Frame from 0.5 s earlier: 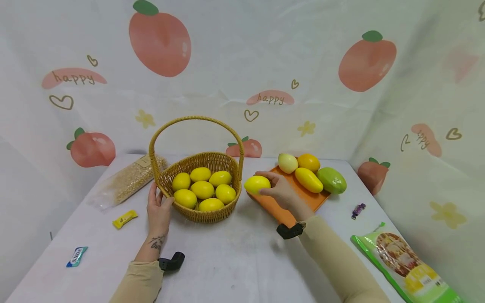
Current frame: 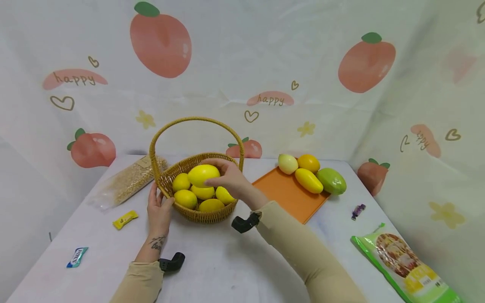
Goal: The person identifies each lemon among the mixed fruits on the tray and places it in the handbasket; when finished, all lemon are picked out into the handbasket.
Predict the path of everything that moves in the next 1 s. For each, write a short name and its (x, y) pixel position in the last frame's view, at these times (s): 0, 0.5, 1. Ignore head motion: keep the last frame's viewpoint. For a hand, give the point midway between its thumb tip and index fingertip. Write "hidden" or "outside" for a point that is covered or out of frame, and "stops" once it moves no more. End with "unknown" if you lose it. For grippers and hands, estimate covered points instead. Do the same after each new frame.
yellow lemon: (204, 175) (205, 152) (210, 152)
right hand: (200, 173) (199, 148) (206, 146)

